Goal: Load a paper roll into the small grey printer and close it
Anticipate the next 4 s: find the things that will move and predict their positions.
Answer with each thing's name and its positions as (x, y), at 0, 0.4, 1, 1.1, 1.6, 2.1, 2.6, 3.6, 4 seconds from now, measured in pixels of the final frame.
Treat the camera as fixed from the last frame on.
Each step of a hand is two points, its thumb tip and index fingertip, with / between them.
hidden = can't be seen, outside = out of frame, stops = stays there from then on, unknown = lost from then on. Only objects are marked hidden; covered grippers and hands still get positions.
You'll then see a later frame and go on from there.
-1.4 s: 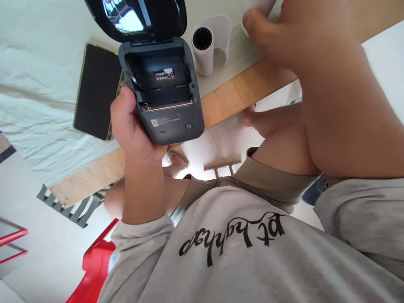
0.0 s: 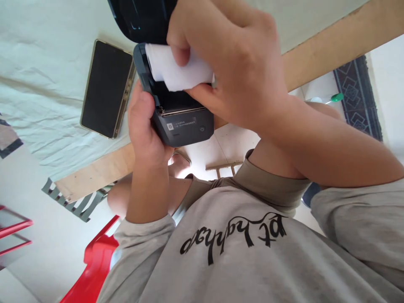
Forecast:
small grey printer: (177, 103) (161, 79) (177, 81) (177, 91) (175, 93) (175, 92) (174, 94) (172, 91) (171, 90)
white paper roll: (178, 67) (172, 101) (185, 103) (192, 119) (189, 124) (190, 123) (192, 119) (186, 121) (185, 121)
left hand: (133, 93)/(161, 72) (143, 103)/(160, 76) (173, 144)/(147, 68) (174, 143)/(148, 69) (165, 116)/(165, 76) (169, 114)/(167, 77) (169, 111)/(167, 80) (138, 91)/(157, 97) (144, 93)/(158, 83)
right hand: (196, 64)/(182, 64) (189, 100)/(182, 104) unknown

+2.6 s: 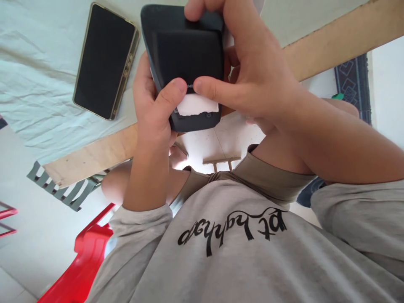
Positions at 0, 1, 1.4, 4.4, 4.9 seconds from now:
white paper roll: (231, 25) (231, 25) (231, 25) (231, 25) (235, 16)
white paper roll: (197, 104) (190, 106) (190, 106) outside outside
left hand: (178, 86)/(176, 52) (144, 60)/(165, 69) (149, 65)/(168, 51) unknown
right hand: (208, 76)/(190, 23) (214, 70)/(193, 13) (208, 77)/(197, 30) (245, 48)/outside (240, 38)/outside

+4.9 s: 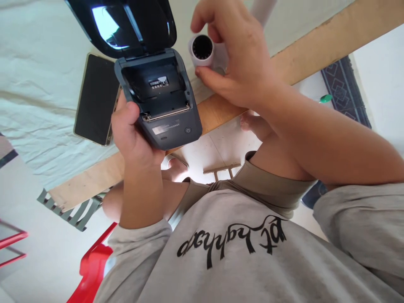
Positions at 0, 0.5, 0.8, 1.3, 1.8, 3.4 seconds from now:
small grey printer: (158, 97) (161, 106) (158, 108) (158, 104) (164, 99) (163, 102)
white paper roll: (203, 54) (154, 71) (146, 80) (158, 97) (172, 108) (177, 130)
left hand: (122, 96)/(147, 82) (128, 103)/(144, 82) (130, 107)/(141, 81) (129, 103)/(149, 89) (167, 141)/(134, 73) (119, 94)/(148, 86)
right hand: (211, 69)/(196, 32) (172, 80)/(137, 47) (156, 85)/(140, 61) (169, 95)/(164, 93) (201, 100)/(183, 70) (182, 103)/(164, 51)

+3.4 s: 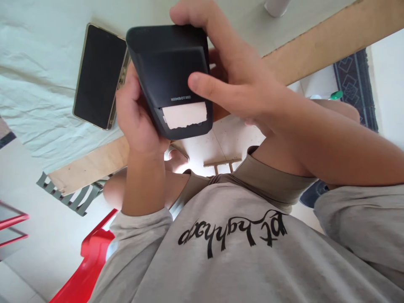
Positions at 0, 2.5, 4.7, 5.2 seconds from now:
small grey printer: (172, 80) (171, 77) (172, 86) (161, 65)
white paper roll: (184, 114) (244, 36) hidden (211, 13)
white paper roll: (276, 7) hidden (168, 57) (163, 83)
left hand: (124, 65)/(156, 60) (133, 61)/(153, 54) (133, 72)/(152, 54) (177, 103)/(158, 67)
right hand: (196, 79)/(176, 17) (232, 7)/(237, 6) (178, 71)/(172, 57) (190, 131)/(181, 112)

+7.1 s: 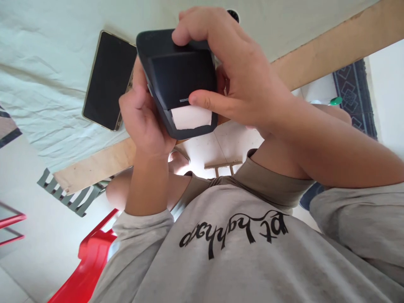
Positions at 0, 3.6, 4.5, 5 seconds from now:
small grey printer: (179, 82) (183, 83) (182, 88) (187, 103)
white paper roll: (233, 17) (233, 17) (237, 30) (186, 72)
white paper roll: (191, 117) hidden hidden (266, 1)
left hand: (139, 81)/(165, 55) (148, 88)/(169, 59) (152, 90)/(166, 58) (157, 92)/(169, 74)

